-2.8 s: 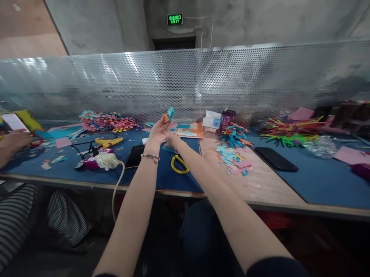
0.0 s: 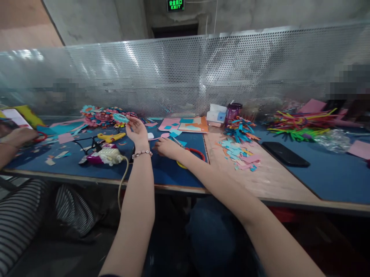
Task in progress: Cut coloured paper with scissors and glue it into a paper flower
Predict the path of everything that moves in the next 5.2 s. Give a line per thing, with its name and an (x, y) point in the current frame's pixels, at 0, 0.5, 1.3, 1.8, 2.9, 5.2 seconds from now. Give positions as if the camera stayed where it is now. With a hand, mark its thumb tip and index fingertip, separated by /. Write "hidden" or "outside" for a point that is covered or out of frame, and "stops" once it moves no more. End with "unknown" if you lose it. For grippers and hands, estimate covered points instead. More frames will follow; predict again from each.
light blue paper flower: (120, 119) (135, 112) (189, 130) (192, 131) (191, 133) (201, 137)
left hand: (127, 123)/(129, 117) (139, 119)/(141, 115) (184, 127)/(185, 128) (188, 133)/(191, 132) (189, 134)/(193, 132) unknown
right hand: (158, 153)/(155, 150) (187, 128)/(187, 128) (192, 131)/(190, 134) (197, 131)/(195, 128) (197, 131)/(193, 129) (202, 140)/(201, 135)

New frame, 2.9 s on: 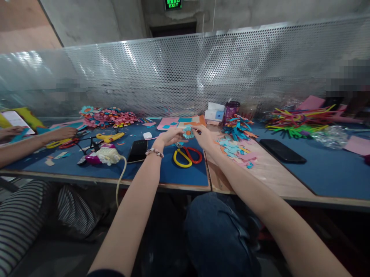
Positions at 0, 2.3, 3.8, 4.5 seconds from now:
light blue paper flower: (188, 132) (198, 136) (189, 145) (189, 145)
yellow hot glue gun: (109, 138) hidden (215, 117) (199, 131)
right hand: (194, 129)/(190, 128) (200, 138)/(198, 134) (209, 128)/(208, 127) (199, 136)/(204, 143)

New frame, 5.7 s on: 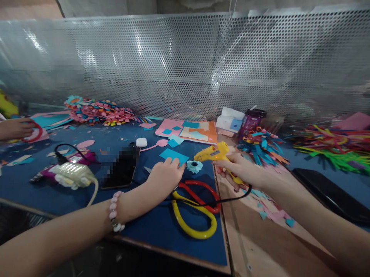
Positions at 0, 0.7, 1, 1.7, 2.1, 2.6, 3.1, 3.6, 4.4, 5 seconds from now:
yellow hot glue gun: (216, 154) (217, 153) (218, 153) (222, 155) (224, 156) (228, 159) (229, 160) (228, 161) (225, 162) (219, 161)

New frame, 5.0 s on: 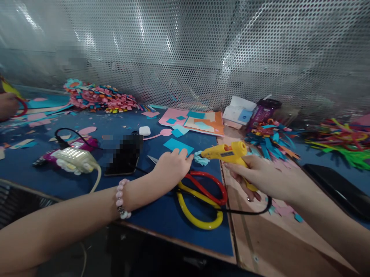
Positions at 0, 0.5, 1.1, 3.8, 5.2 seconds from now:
yellow hot glue gun: (230, 152) (230, 152) (230, 153) (243, 152) (114, 127)
left hand: (185, 161)/(190, 156) (184, 161)/(190, 157) (184, 162)/(191, 157) (185, 162)/(187, 161) (83, 111)/(79, 83)
right hand: (223, 164)/(242, 181) (223, 165)/(242, 182) (224, 165)/(240, 181) (242, 161)/(240, 169) (103, 92)/(113, 104)

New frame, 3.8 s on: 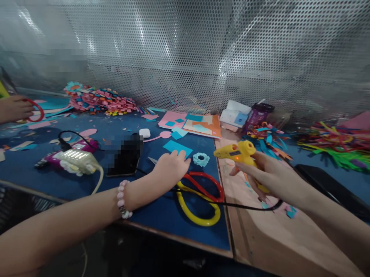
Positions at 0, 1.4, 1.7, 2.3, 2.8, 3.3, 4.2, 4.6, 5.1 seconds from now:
light blue paper flower: (201, 159) (201, 159) (201, 159) (201, 159) (201, 159) (201, 159) (208, 147) (211, 151) (211, 153)
orange paper circle: hidden (87, 112) (163, 123) (203, 153) (202, 156) (201, 156) (209, 146) (212, 150) (212, 152)
yellow hot glue gun: (239, 153) (115, 129) stops
left hand: (184, 163)/(186, 162) (89, 115)/(85, 88) (166, 125)/(159, 99) (199, 140)/(197, 144) (203, 169)/(202, 148) (203, 170)/(204, 147) (204, 142)/(213, 148) (208, 144)/(206, 153) (211, 157)/(205, 153)
right hand: (237, 161)/(235, 169) (106, 97)/(115, 108) (162, 114)/(168, 120) (205, 148)/(214, 155) (206, 150)/(207, 154) (205, 151)/(207, 154) (218, 148)/(213, 137) (221, 147)/(216, 146) (220, 149)/(217, 149)

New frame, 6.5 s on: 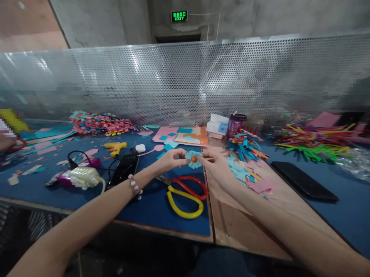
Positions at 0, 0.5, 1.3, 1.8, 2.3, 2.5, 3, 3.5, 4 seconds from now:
left hand: (190, 162)/(190, 160) (191, 163)/(190, 162) (190, 159)/(188, 159) (190, 160)/(190, 159) (190, 159)/(188, 159) (188, 156)/(186, 156) (191, 162)/(189, 160) (191, 163)/(190, 159) (186, 149)/(195, 151)
right hand: (198, 156)/(196, 157) (197, 156)/(194, 160) (195, 158)/(194, 161) (196, 158)/(195, 163) (195, 158)/(194, 162) (193, 160)/(194, 161) (197, 159)/(195, 160) (197, 162)/(196, 163) (205, 163)/(196, 159)

